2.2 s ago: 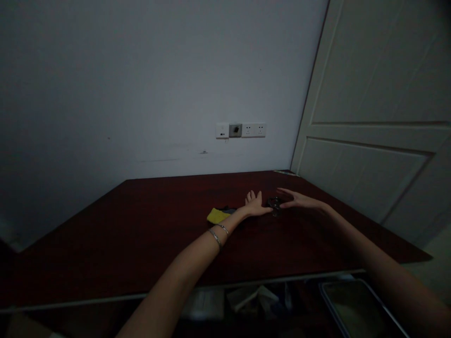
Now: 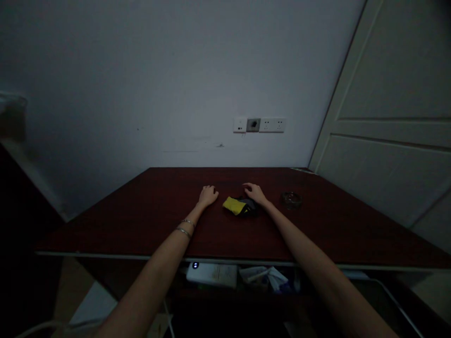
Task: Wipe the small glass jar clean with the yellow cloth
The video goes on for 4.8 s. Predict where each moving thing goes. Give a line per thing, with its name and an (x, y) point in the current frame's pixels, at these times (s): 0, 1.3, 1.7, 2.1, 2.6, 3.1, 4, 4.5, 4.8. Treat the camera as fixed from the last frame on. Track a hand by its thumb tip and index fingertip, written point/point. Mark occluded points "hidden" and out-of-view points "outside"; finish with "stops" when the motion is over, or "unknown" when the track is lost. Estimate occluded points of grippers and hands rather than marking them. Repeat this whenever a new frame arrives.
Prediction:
small round glass jar: (291, 200) (294, 198) (294, 197) (294, 195) (270, 175) (208, 175) (179, 193) stops
right hand: (245, 190)/(241, 185) (301, 208)/(296, 193) (298, 209)/(293, 194) (297, 206)/(293, 192) (272, 185)/(272, 172) (210, 184)/(212, 175) (179, 204)/(186, 191) stops

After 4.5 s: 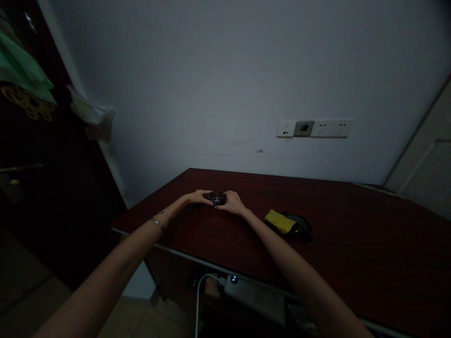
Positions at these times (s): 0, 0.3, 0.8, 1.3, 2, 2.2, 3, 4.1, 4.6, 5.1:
yellow and gray cloth: (288, 223) (288, 223) (288, 223) (288, 223) (305, 217) (295, 208) (228, 220) (216, 203) stops
left hand: (211, 205)/(216, 194) (211, 205)/(216, 194) (210, 205)/(214, 193) (235, 170)/(233, 169) (287, 188)/(280, 194) (296, 199)/(293, 196) (204, 222)/(204, 224) (199, 205)/(197, 203) (205, 201)/(202, 196) (206, 190)/(211, 194)
right hand: (218, 208)/(222, 196) (217, 208)/(222, 196) (216, 209)/(222, 196) (264, 212)/(262, 206) (299, 202)/(289, 196) (302, 190)/(295, 189) (254, 215)/(248, 211) (235, 193)/(233, 195) (229, 193)/(226, 191) (226, 187)/(223, 190)

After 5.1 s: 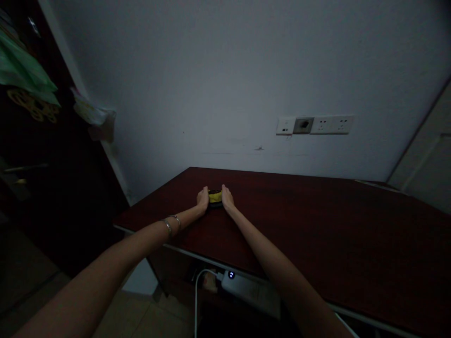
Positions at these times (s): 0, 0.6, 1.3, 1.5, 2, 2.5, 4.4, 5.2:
small round glass jar: (215, 194) (230, 190) (293, 193) (293, 193) (286, 198) (284, 200) (285, 204) (285, 204)
yellow and gray cloth: (215, 200) (229, 195) (283, 199) (283, 200) (276, 204) (275, 206) (272, 206) (294, 187)
right hand: (225, 185)/(222, 188) (239, 181)/(234, 181) (298, 186)/(289, 184) (297, 189)/(288, 186) (290, 191)/(282, 190) (286, 193)/(279, 193) (282, 210)/(280, 206) (295, 179)/(294, 176)

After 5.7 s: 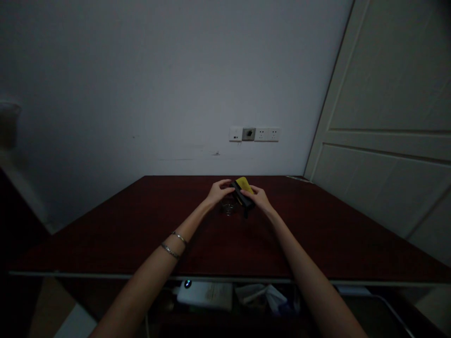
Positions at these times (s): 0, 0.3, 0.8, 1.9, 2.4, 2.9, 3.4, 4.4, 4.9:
small round glass jar: (228, 207) (228, 207) (229, 206) (232, 195) stops
yellow and gray cloth: (243, 192) (249, 190) (251, 192) (254, 190) (237, 192) (237, 196) (236, 193) (242, 204) (247, 196)
left hand: (235, 189)/(232, 181) (230, 207)/(222, 193) (233, 215)/(225, 201) (238, 200)/(230, 191) (239, 204)/(230, 193) stops
right hand: (242, 191)/(242, 188) (249, 189)/(250, 187) (251, 189)/(251, 189) (255, 189)/(256, 186) (247, 193)/(235, 186) (247, 201)/(234, 201) (245, 200)/(233, 202) (236, 204)/(237, 203) unknown

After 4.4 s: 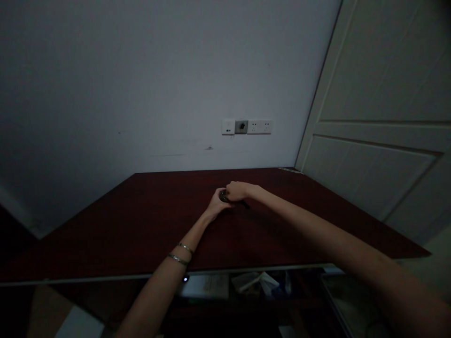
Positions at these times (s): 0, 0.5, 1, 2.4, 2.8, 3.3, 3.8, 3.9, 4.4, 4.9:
small round glass jar: (225, 196) (225, 195) (222, 191) (221, 204) (221, 203) (217, 196) stops
yellow and gray cloth: (235, 199) (240, 191) (244, 184) (226, 205) (228, 200) (223, 197) (222, 200) (221, 201) (243, 191) (231, 199)
left hand: (234, 206)/(226, 189) (233, 203)/(224, 188) (226, 193)/(220, 186) (220, 189)/(230, 199) (223, 190)/(229, 200) (215, 186)/(220, 192) (212, 185)/(219, 186) (213, 185)/(221, 186) (209, 183)/(219, 184) (209, 183)/(218, 182)

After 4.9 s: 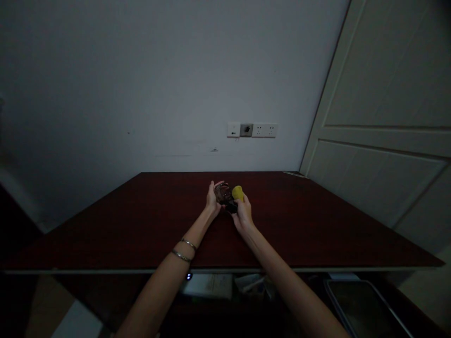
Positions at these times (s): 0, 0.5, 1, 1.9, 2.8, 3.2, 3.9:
yellow and gray cloth: (236, 198) (243, 190) (239, 192) (231, 198) (224, 198) stops
left hand: (214, 182)/(223, 182) (223, 185)/(232, 187) (214, 183)/(221, 183) (220, 187)/(224, 186) (215, 184)/(219, 184) (219, 185)/(223, 187) (219, 186)/(223, 187)
right hand: (235, 197)/(237, 190) (246, 192)/(243, 180) (246, 203)/(240, 191) (237, 200)/(226, 195) (231, 205)/(222, 196) (233, 201)/(223, 200) (233, 204)/(224, 202)

